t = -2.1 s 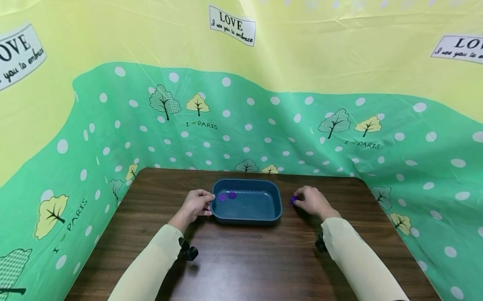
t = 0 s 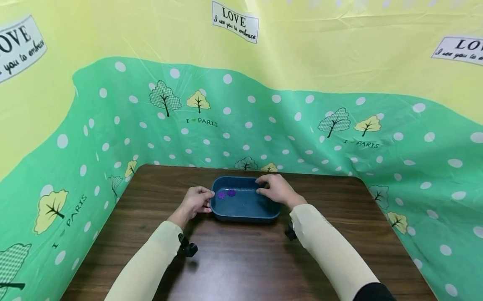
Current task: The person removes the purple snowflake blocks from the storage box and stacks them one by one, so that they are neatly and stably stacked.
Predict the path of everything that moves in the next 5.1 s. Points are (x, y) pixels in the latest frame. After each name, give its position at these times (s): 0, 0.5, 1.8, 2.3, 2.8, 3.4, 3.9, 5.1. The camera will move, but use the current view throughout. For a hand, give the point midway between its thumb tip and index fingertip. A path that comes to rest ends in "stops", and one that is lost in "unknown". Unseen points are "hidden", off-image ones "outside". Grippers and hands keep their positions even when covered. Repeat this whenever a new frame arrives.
dark purple snowflake block: (231, 192) (231, 192) (231, 192) (232, 196) (235, 197) (247, 190) (259, 187) (293, 197)
right hand: (263, 187) (249, 190) (238, 198) (238, 199) (241, 198) (252, 192) (265, 188) (303, 197)

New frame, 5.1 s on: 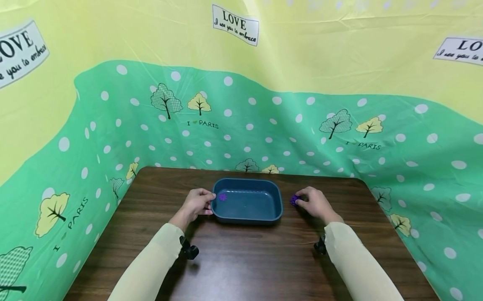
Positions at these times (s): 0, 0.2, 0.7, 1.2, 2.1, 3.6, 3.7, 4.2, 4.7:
right hand: (304, 199) (304, 200) (304, 200) (299, 193) (260, 186) (228, 200) (229, 200) (230, 201) (235, 198)

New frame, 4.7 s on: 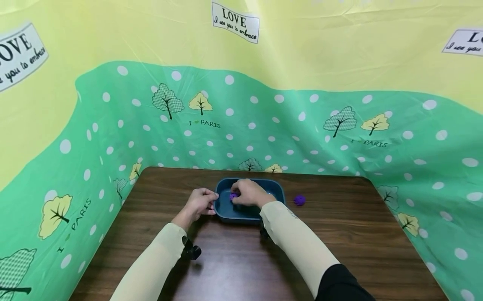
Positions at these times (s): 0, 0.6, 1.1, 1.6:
purple snowflake block: (233, 196) (246, 192) (263, 190) (289, 191)
right hand: (237, 198) (252, 194) (271, 191) (297, 193)

